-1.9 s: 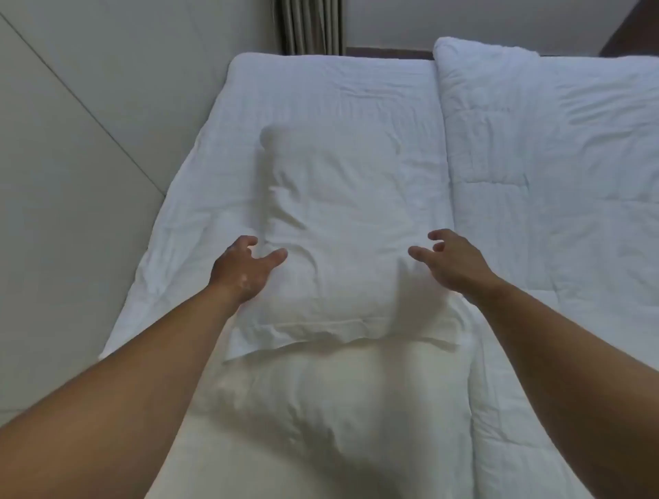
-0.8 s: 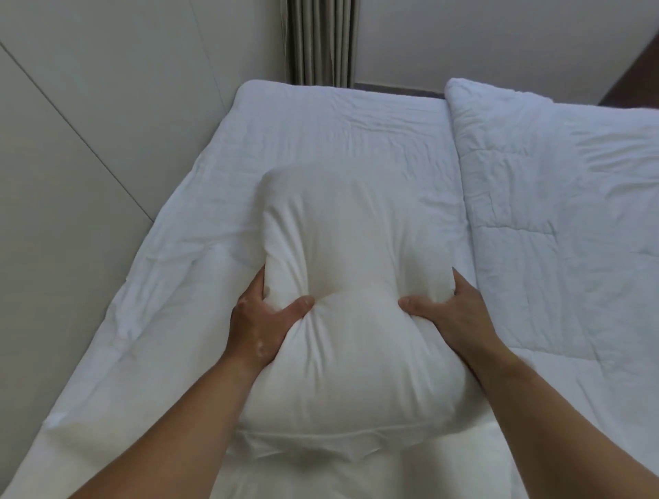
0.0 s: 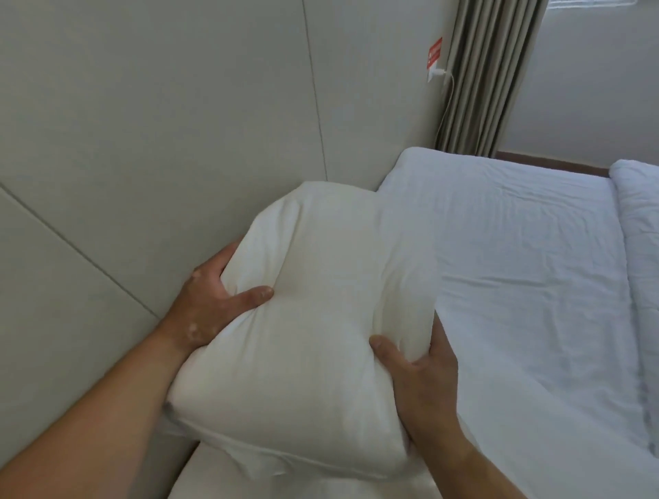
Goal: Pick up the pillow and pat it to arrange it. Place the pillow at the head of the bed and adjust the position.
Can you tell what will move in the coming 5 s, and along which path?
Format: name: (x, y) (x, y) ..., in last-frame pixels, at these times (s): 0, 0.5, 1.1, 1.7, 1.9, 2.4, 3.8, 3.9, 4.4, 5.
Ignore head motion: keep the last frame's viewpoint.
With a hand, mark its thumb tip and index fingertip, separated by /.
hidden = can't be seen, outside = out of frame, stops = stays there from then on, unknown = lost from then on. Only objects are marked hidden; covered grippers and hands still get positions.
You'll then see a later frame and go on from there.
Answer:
white pillow: (324, 319) (269, 352) (268, 371) (282, 377) (278, 379) (225, 361) (254, 376) (255, 376) (238, 382) (255, 335)
left hand: (275, 292)/(264, 244) (200, 366)/(203, 315) (197, 382)/(200, 335) (202, 386)/(195, 337) (192, 401)/(187, 355) (128, 360)/(134, 316) (127, 449)/(85, 451) (127, 449)/(86, 450) (135, 439)/(95, 412) (438, 453)/(385, 436)
right hand: (373, 341)/(401, 303) (259, 432)/(289, 391) (273, 303)/(259, 269) (285, 304)/(269, 287) (273, 302)/(268, 287) (250, 258)/(252, 241) (279, 293)/(263, 273) (280, 293)/(264, 273) (307, 309)/(291, 263) (493, 426)/(511, 382)

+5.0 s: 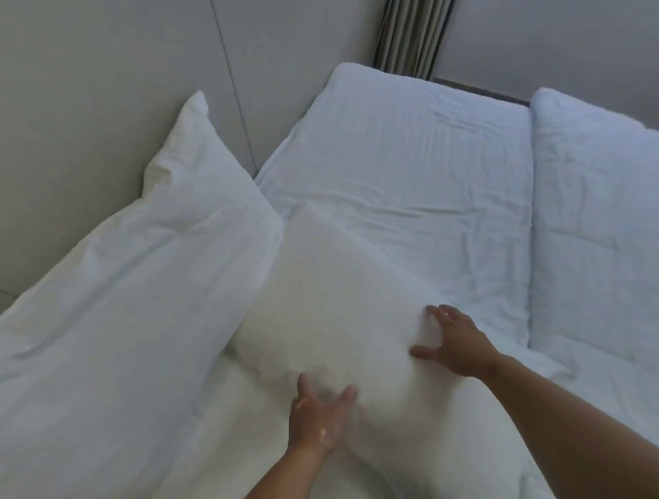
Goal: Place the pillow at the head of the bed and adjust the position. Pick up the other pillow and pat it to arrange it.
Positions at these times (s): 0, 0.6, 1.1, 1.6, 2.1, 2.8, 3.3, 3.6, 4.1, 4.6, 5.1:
white pillow: (381, 345) (385, 346) (404, 342) (475, 413) outside hidden hidden hidden hidden hidden hidden
left hand: (356, 385)/(306, 374) (374, 364)/(315, 365) (376, 346)/(331, 341) (431, 395)/(385, 365) outside/(466, 446) unknown
right hand: (409, 351)/(428, 308) (403, 331)/(422, 299) (410, 309)/(433, 279) (485, 354)/(517, 317) outside unknown

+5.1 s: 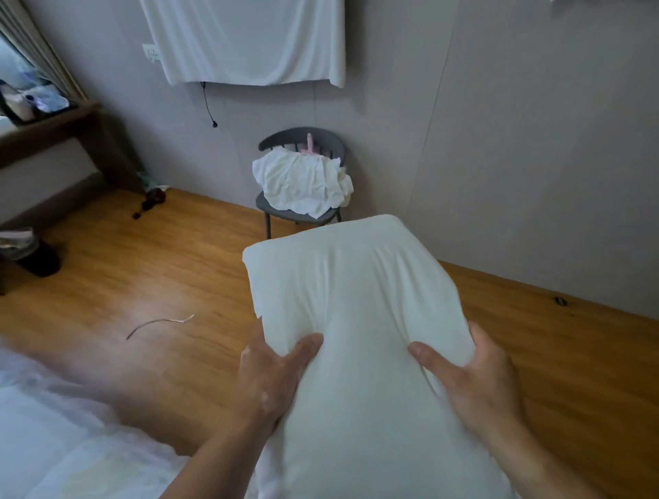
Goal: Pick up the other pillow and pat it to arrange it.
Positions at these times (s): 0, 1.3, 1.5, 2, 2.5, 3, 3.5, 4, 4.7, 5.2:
white pillow: (366, 360) (66, 185) (23, 177) outside outside outside outside outside outside outside
left hand: (316, 336)/(290, 319) (26, 189)/outside outside outside outside outside outside outside outside unknown
right hand: (409, 351)/(432, 339) (87, 169)/(96, 162) (42, 161)/(52, 156) outside outside outside outside outside outside outside

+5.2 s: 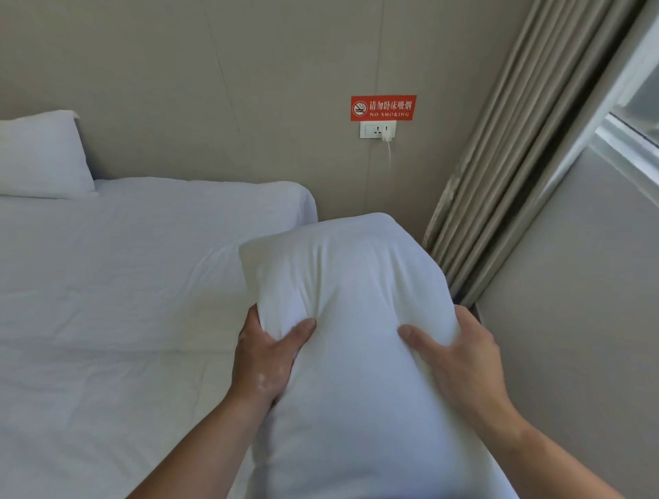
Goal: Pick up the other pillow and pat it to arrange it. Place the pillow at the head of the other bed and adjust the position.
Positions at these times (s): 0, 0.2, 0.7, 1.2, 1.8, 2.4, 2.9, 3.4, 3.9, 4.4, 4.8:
white pillow: (357, 345) (346, 283) (326, 190) (272, 148) (214, 130) (204, 163) (215, 192) (215, 184) (224, 198) (214, 171) (208, 138)
left hand: (315, 320)/(284, 305) (308, 266)/(281, 257) (295, 182)/(267, 187) (245, 145)/(224, 150) (188, 134)/(166, 139) (187, 163)/(164, 182) (213, 192)/(197, 217) (193, 175)/(190, 171) (198, 184)/(194, 193) (178, 168)/(173, 168) (171, 129)/(164, 126)
right hand: (404, 330)/(424, 323) (384, 267)/(401, 262) (348, 172)/(359, 164) (291, 133)/(297, 127) (224, 115)/(226, 106) (201, 145)/(204, 144) (227, 180)/(228, 176) (238, 170)/(240, 172) (253, 186)/(260, 186) (249, 163)/(256, 163) (242, 130)/(248, 125)

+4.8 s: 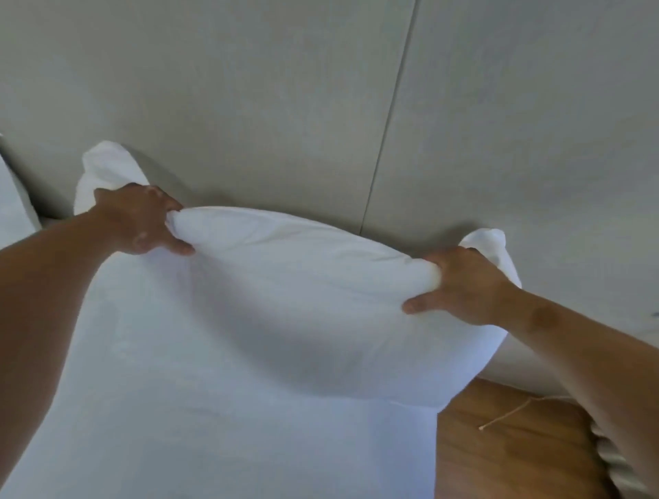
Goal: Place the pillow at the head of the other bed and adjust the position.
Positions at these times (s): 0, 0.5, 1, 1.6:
white pillow: (299, 303) (306, 292) (284, 288) (287, 289)
left hand: (202, 256)/(183, 230) (195, 242)/(200, 189) (165, 240)/(158, 207) (163, 223)/(163, 181)
right hand: (400, 309)/(412, 282) (417, 307)/(438, 254) (401, 279)/(415, 252) (405, 290)/(421, 252)

